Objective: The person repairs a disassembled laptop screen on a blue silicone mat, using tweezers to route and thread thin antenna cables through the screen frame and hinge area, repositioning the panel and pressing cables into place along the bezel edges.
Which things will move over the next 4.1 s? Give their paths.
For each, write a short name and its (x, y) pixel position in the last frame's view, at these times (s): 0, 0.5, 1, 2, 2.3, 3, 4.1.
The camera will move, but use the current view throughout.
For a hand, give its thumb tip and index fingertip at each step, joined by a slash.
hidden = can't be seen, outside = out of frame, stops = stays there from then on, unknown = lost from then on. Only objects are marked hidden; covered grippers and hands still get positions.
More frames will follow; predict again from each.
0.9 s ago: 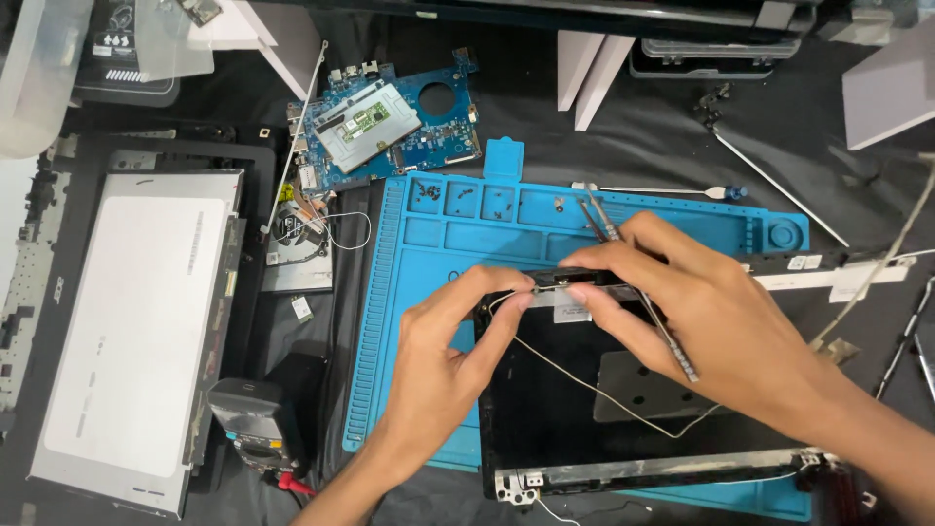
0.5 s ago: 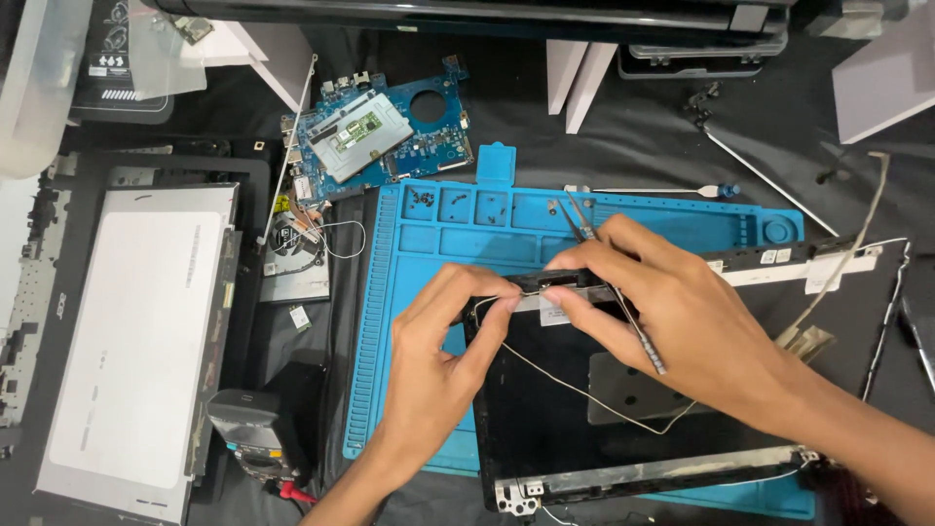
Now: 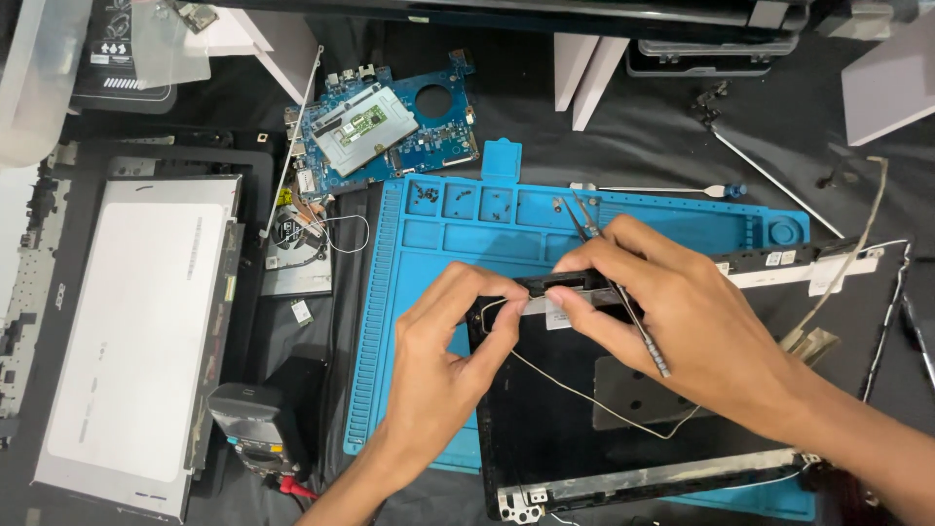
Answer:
metal tweezers: (618, 288) (617, 296) (598, 299) (619, 283) (606, 294) (624, 289) (621, 291)
left hand: (516, 309)/(513, 293) (513, 309)/(509, 296) (518, 312)/(511, 298) (512, 332)/(503, 310) (516, 324)/(504, 307) (500, 325)/(493, 318) (508, 326)/(498, 312)
right hand: (561, 311)/(568, 272) (557, 318)/(573, 270) (547, 330)/(574, 285) (555, 324)/(575, 280) (541, 331)/(571, 278) (562, 318)/(583, 280) (557, 324)/(585, 286)

